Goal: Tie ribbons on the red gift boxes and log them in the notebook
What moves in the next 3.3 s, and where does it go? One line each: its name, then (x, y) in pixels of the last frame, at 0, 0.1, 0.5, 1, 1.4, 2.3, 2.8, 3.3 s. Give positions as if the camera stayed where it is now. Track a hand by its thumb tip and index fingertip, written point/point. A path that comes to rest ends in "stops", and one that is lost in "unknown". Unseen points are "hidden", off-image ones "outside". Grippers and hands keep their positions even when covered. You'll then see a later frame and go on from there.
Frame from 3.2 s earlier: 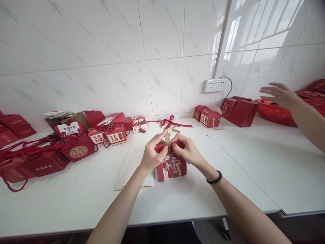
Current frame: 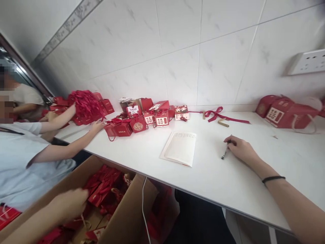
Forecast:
white lined notebook: (180, 148) (180, 148) (184, 147) (202, 167) (209, 178) stops
clear pen with black cap: (226, 150) (226, 149) (228, 143) (212, 160) (220, 144) stops
right hand: (230, 145)/(224, 143) (231, 145)/(224, 143) (226, 139)/(227, 138) (207, 166)/(208, 154) (209, 134)/(205, 143) (202, 148)/(210, 151) stops

